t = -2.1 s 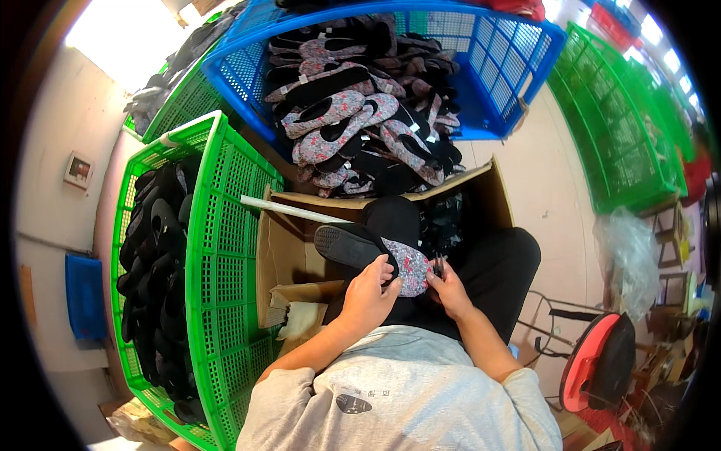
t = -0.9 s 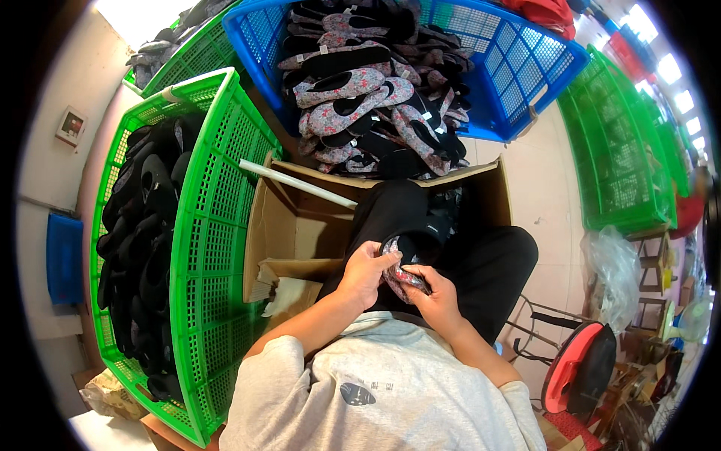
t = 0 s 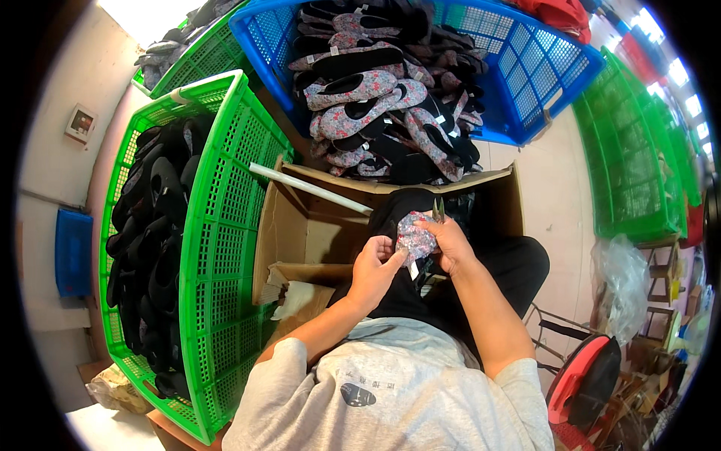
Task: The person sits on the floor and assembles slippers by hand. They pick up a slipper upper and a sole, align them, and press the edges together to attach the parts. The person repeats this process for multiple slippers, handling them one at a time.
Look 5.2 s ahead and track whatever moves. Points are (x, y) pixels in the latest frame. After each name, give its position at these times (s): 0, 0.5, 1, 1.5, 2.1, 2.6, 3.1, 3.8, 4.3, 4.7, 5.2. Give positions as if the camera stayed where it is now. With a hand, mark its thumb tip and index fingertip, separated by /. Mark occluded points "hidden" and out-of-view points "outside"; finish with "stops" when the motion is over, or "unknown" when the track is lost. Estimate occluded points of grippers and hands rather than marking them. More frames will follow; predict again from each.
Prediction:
black slipper with floral lining: (415, 239) (415, 229) (411, 235) (410, 240) (414, 244) (412, 245) (400, 238) (400, 243) (400, 238) (398, 245) (400, 255)
small metal thread snips: (438, 211) (443, 207) (442, 214) (439, 242) (460, 246) (442, 250) (428, 253) (426, 258) (455, 260) (446, 267) (437, 272)
left hand: (403, 252)/(394, 243) (402, 243)/(394, 236) (397, 250)/(389, 249) (384, 240)/(383, 236) (415, 258)/(416, 242) (411, 254)/(413, 240) (383, 201)/(378, 201) (372, 213)/(373, 208) (359, 196)/(363, 179) (373, 202)/(372, 174) (389, 211)/(379, 183)
right hand: (417, 222)/(417, 217) (420, 211)/(422, 208) (418, 217)/(420, 216) (424, 242)/(424, 237) (447, 242)/(444, 236) (428, 257)/(436, 245) (421, 253)/(425, 245) (420, 258)/(423, 251) (434, 262)/(435, 256) (426, 272)/(425, 264) (425, 279)/(419, 262)

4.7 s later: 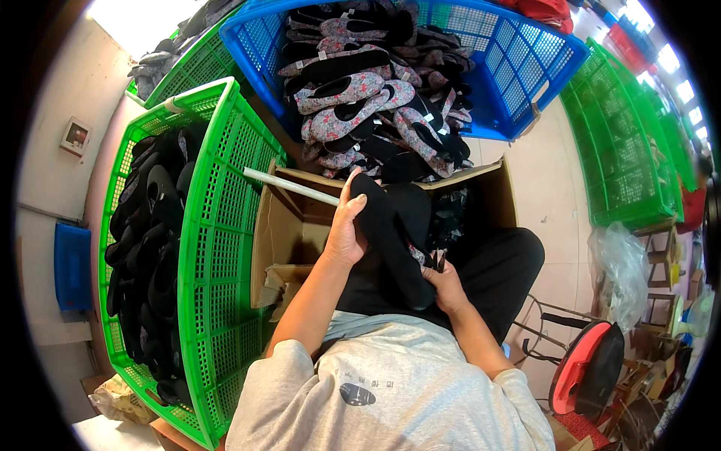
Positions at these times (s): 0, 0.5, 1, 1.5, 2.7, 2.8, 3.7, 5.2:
black slipper with floral lining: (391, 240) (392, 249) (393, 246) (423, 240) (416, 251) stops
small metal thread snips: (439, 260) (430, 264) (455, 256) (483, 244) (453, 227) stops
left hand: (363, 197)/(362, 171) (380, 206)/(369, 180) (357, 193)/(348, 187) (386, 220)/(385, 203) (400, 205)/(397, 211) (395, 203)/(395, 217) (396, 199)/(394, 214) (397, 211)/(398, 236)
right hand: (420, 266)/(419, 259) (419, 272)/(412, 255) (436, 255)/(435, 251) (465, 242)/(462, 240) (441, 221)/(437, 217) (438, 221)/(432, 223) (443, 222)/(434, 227) (444, 221)/(434, 223)

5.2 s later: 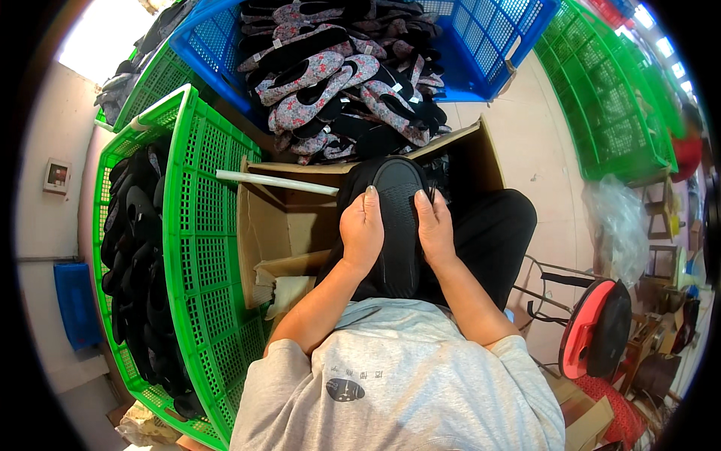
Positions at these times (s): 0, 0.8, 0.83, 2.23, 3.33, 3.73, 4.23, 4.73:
black slipper with floral lining: (399, 228) (401, 230) (402, 230) (406, 206) (400, 196) (381, 221) (377, 251) (380, 272)
small metal thread snips: (431, 196) hidden hidden (448, 195) hidden hidden hidden hidden
left hand: (371, 189)/(376, 214) (368, 191)/(390, 194) (368, 191)/(390, 194) (410, 214)/(387, 181) (408, 222)/(385, 179) (376, 197)/(367, 178) (347, 213)/(351, 203) (364, 247)/(366, 242)
right hand: (421, 192)/(412, 195) (431, 192)/(409, 194) (432, 192)/(409, 194) (428, 199)/(429, 179) (403, 219)/(403, 208) (423, 225)/(436, 224) (466, 192)/(449, 201) (468, 191)/(453, 200)

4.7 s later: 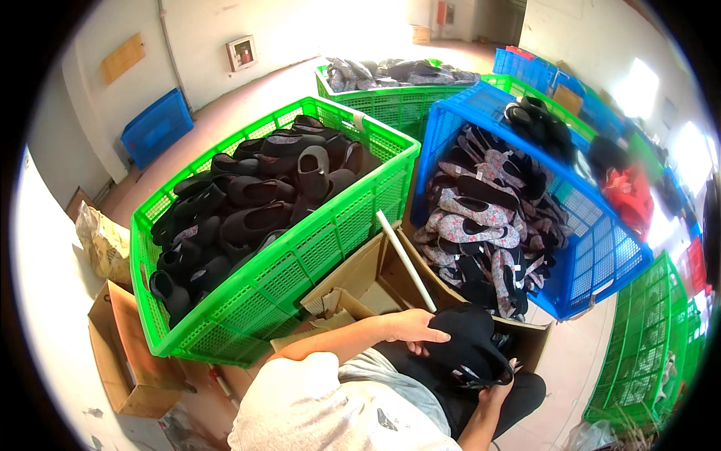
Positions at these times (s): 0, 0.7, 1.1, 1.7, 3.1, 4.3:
black slipper with floral lining: (469, 347) (272, 151) hidden hidden hidden hidden
black slipper with floral lining: (506, 282) (506, 282) (506, 282) (506, 282) (459, 334) (416, 352)
small metal thread snips: hidden (490, 364) (494, 366) (474, 363) (486, 363) (466, 369)
left hand: (447, 337)/(444, 337) (341, 210)/(330, 205) (402, 247)/(400, 237) (469, 302)/(472, 298) (452, 342)/(446, 334) (461, 362)/(465, 363)
right hand: (513, 360)/(500, 359) (494, 357)/(484, 359) (488, 358)/(481, 359) (464, 357)/(461, 357) (477, 356)/(481, 345) (454, 365)/(459, 355)

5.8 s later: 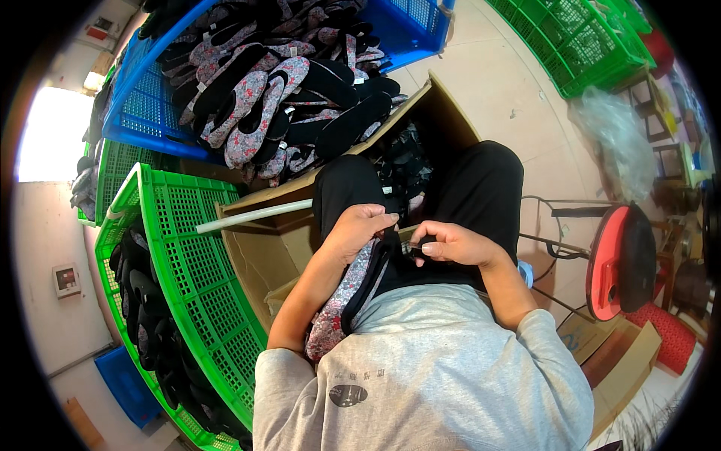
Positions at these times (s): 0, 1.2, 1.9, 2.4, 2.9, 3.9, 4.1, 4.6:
black slipper with floral lining: (350, 293) (350, 296) (350, 296) (350, 296) (349, 291) (356, 283) stops
small metal thread snips: (415, 247) (397, 239) (396, 239) (395, 239) (402, 231) (404, 247) stops
left hand: (394, 216)/(394, 227) (399, 217)/(397, 231) (400, 216)/(397, 231) (401, 217)/(398, 230) (397, 202)/(396, 213) (378, 229)/(382, 220) (386, 228)/(389, 213) (379, 230)/(377, 225)
right hand: (423, 245)/(415, 246) (404, 239)/(401, 245) (402, 238)/(403, 247) (401, 238)/(404, 246) (408, 231)/(407, 238) (417, 243)/(399, 251) (421, 236)/(401, 244) (417, 236)/(397, 245)

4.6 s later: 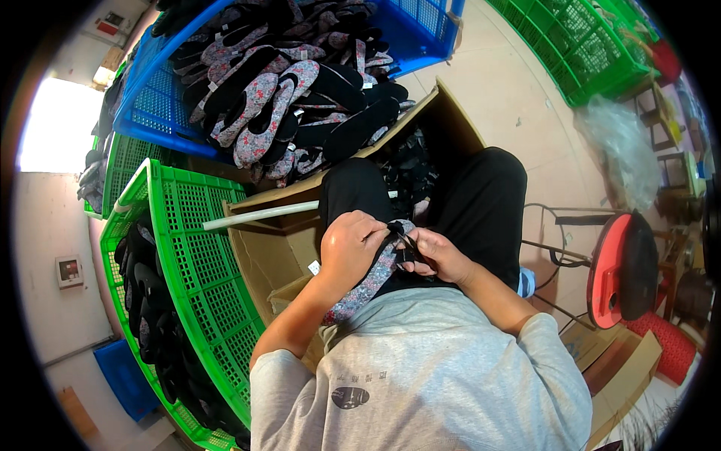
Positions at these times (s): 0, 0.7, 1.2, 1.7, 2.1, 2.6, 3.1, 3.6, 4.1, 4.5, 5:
small metal thread snips: (409, 245) (396, 240) (395, 243) (394, 241) (394, 242) (396, 248) (401, 258) (402, 258) (402, 234) stops
left hand: (383, 232)/(381, 227) (378, 242)/(377, 240) (377, 244)/(374, 244) (379, 243)/(376, 244) (380, 245)/(377, 244) (370, 230)/(370, 230) (386, 188)/(390, 179) (375, 231)/(396, 223) (377, 226)/(388, 216) stops
right hand: (421, 239)/(400, 247) (406, 238)/(400, 246) (406, 241)/(402, 250) (405, 239)/(402, 250) (405, 237)/(398, 248) (406, 249)/(399, 254) (407, 258)/(398, 260) (411, 256)/(396, 252) (405, 244)/(400, 233) (399, 242)/(398, 232) (402, 236)/(399, 230)

